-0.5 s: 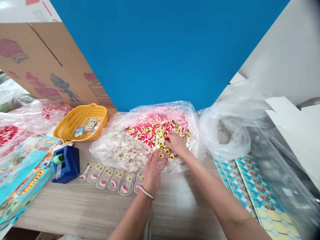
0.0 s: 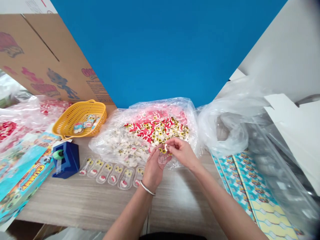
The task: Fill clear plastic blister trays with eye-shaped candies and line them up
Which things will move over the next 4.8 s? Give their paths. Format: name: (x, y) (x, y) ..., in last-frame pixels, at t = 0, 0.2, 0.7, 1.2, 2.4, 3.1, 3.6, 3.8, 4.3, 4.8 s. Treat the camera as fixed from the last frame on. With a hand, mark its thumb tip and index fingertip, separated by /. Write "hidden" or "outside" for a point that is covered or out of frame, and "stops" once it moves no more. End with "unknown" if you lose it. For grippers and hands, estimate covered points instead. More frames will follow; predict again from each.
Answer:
clear blister tray with candy eyes and mouth: (162, 155) (166, 157) (180, 165) (185, 168) (179, 179) (148, 173) stops
clear blister tray with candy eyes and mouth: hidden (223, 189) (223, 189) (223, 189) (223, 189) (224, 192) (225, 193) (204, 186) (163, 164) (158, 160)
clear plastic blister lid: hidden hidden hidden hidden (187, 190) (152, 178) (158, 181) (158, 181) hidden hidden
left hand: (161, 148)/(163, 145) (166, 151)/(168, 147) (187, 160)/(186, 155) (195, 159)/(194, 157) (191, 186)/(186, 175) (155, 193)/(157, 186) (184, 200)/(185, 191) (205, 196)/(200, 182) (161, 158)/(159, 153) (158, 155)/(157, 152)
right hand: (167, 147)/(166, 144) (170, 160)/(167, 154) (194, 173)/(191, 170) (219, 124)/(217, 122) (189, 190)/(188, 188) (155, 180)/(157, 176) (229, 199)/(229, 200) (207, 197)/(206, 199) (173, 144)/(173, 145) (175, 139)/(170, 138)

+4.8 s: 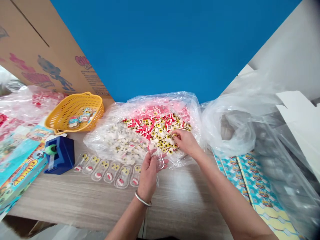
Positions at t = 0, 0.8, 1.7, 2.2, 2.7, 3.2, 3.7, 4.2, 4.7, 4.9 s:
clear blister tray with candy eyes and mouth: (157, 159) (166, 160) (165, 163) (167, 162) (168, 162) (167, 161) (168, 165) (183, 170) (187, 170) (187, 168)
left hand: (157, 154)/(156, 150) (167, 159)/(167, 148) (170, 159)/(169, 151) (166, 159)/(169, 151) (167, 158)/(169, 152) (171, 157)/(169, 151) (168, 155)/(169, 150) (186, 163)/(187, 158) (192, 160)/(189, 156) (193, 160)/(189, 156)
right hand: (176, 137)/(171, 135) (169, 154)/(165, 158) (170, 155)/(169, 152) (174, 159)/(170, 159) (175, 159)/(173, 161) (180, 147)/(177, 146) (185, 147)/(180, 145) (191, 193)/(184, 188) (226, 118)/(223, 111) (226, 115)/(222, 115)

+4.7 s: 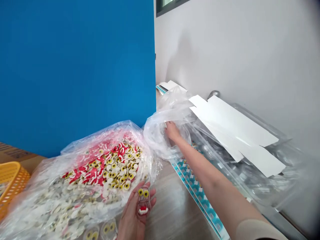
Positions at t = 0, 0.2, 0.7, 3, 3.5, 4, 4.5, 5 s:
clear blister tray with candy eyes and mouth: (143, 201) (143, 198) (146, 210) hidden hidden hidden outside outside
stack of clear blister trays: hidden hidden hidden hidden hidden (254, 168) outside outside
left hand: (140, 189)/(142, 183) (140, 189)/(142, 183) (134, 193)/(147, 185) unknown
right hand: (168, 128)/(165, 124) (168, 126)/(166, 127) (160, 184)/(161, 190) (192, 166)/(186, 162) (239, 178)/(234, 170) (254, 178)/(249, 159) outside outside

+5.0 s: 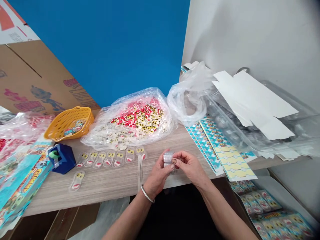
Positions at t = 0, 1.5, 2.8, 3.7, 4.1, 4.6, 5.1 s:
stack of clear blister trays: (169, 161) (169, 156) (163, 156) (169, 156) (163, 155) (168, 157) (159, 155)
left hand: (174, 164)/(170, 150) (176, 161)/(168, 147) (170, 158)/(162, 148) (175, 161)/(168, 148) (171, 159)/(162, 148) (176, 163)/(168, 149) (167, 157)/(159, 148)
right hand: (172, 160)/(173, 159) (176, 156)/(175, 159) (178, 158)/(179, 161) (177, 157)/(177, 160) (182, 153)/(181, 155) (174, 159)/(172, 161) (173, 153)/(173, 156)

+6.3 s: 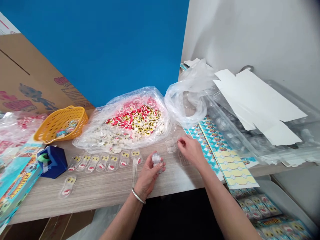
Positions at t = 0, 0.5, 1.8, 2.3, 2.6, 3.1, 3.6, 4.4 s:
left hand: (163, 163)/(157, 152) (169, 166)/(161, 151) (165, 165)/(161, 153) (162, 160)/(158, 153) (164, 161)/(160, 152) (165, 165)/(163, 154) (162, 161)/(159, 154) (162, 171)/(160, 157)
right hand: (179, 142)/(177, 143) (168, 161)/(166, 162) (163, 163)/(163, 165) (175, 144)/(174, 147) (171, 149)/(168, 150) (163, 162)/(164, 165) (176, 145)/(176, 148) (160, 163)/(162, 166)

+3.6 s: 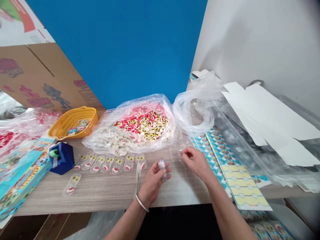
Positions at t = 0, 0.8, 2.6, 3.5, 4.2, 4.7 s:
left hand: (168, 168)/(164, 161) (168, 179)/(166, 165) (156, 174)/(156, 166) (164, 170)/(162, 163) (167, 171)/(163, 161) (168, 173)/(166, 163)
right hand: (183, 154)/(182, 156) (166, 171)/(167, 175) (144, 149)/(144, 150) (168, 165)/(169, 167) (167, 168)/(165, 168) (166, 169)/(166, 171)

